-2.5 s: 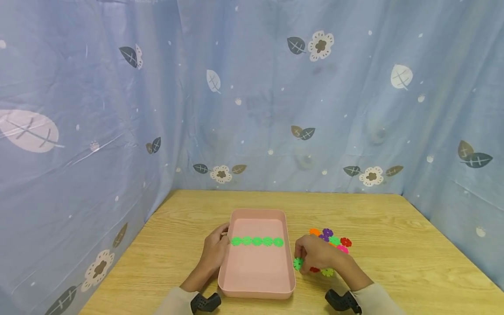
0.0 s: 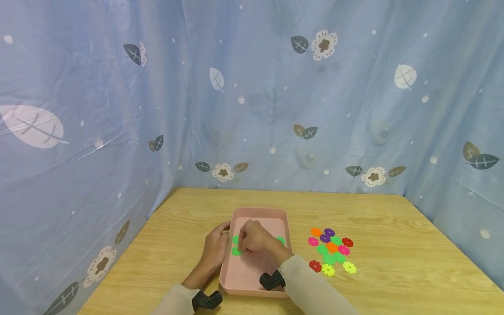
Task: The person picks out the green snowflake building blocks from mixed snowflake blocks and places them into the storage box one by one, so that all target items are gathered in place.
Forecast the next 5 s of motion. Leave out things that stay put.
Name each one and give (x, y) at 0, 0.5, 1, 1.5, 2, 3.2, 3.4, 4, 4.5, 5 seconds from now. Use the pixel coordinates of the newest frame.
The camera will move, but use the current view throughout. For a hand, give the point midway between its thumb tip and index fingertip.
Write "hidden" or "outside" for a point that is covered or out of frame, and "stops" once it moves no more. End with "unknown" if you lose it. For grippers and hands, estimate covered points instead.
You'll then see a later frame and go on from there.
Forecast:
green snowflake block: (323, 249) (323, 249) (323, 249) (323, 249) (323, 249) (323, 249) (323, 249) (323, 249) (310, 241) (298, 232)
right hand: (240, 250) (240, 249) (240, 246) (246, 231) (268, 219) (318, 240) (322, 244) (322, 253) (320, 246) (299, 232)

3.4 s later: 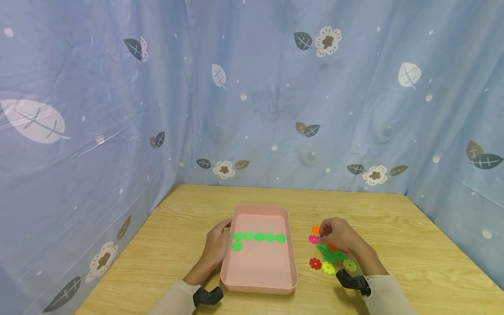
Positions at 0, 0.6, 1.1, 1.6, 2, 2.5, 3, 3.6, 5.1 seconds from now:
green snowflake block: (323, 248) (323, 248) (311, 239) (299, 231) (277, 223) (254, 230) (245, 241) (250, 248) (249, 245)
right hand: (322, 242) (323, 251) (320, 244) (300, 230) (278, 224) (255, 230) (247, 238) (252, 246) (267, 230)

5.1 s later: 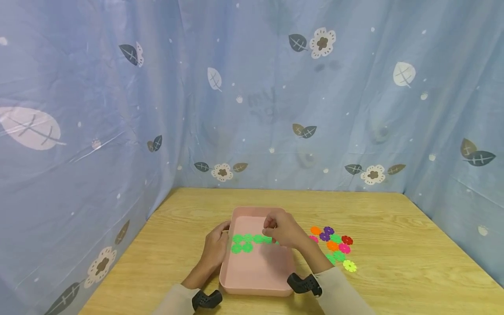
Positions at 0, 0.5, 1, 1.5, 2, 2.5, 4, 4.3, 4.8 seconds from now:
green snowflake block: (335, 239) (335, 239) (335, 239) (335, 239) (334, 236) (335, 235) (275, 218) (264, 228) (260, 239)
right hand: (265, 232) (287, 221) (315, 223) (334, 229) (336, 238) (337, 238) (276, 218) (266, 228) (262, 237)

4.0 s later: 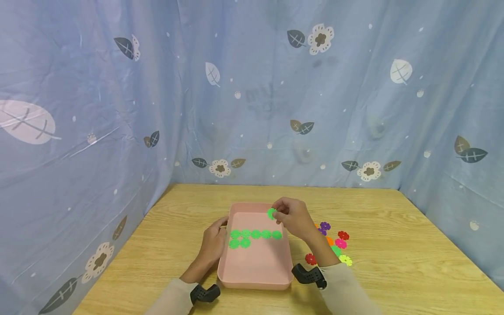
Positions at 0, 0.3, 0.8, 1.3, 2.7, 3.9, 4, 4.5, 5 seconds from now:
green snowflake block: (272, 214) (262, 223) (257, 235) (256, 243) stops
right hand: (274, 214) (263, 224) (259, 232) (259, 241) (261, 232) (319, 247) (322, 251) (326, 260) (323, 251)

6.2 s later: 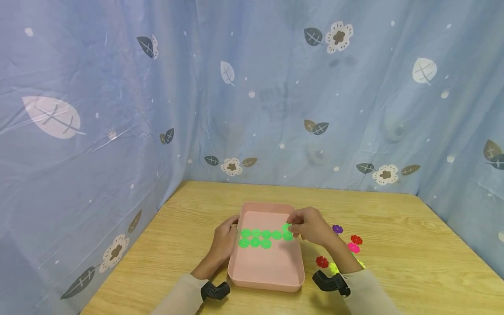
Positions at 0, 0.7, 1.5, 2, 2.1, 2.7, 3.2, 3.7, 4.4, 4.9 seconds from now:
green snowflake block: (287, 228) (278, 244) stops
green snowflake block: (349, 256) (349, 256) (349, 256) (349, 256) (349, 256) (349, 256) (349, 256) (346, 254) (336, 247) (309, 236)
right hand: (290, 228) (281, 241) (282, 241) (294, 231) (298, 229) (332, 236) (348, 254) (347, 257) (339, 246) (312, 235)

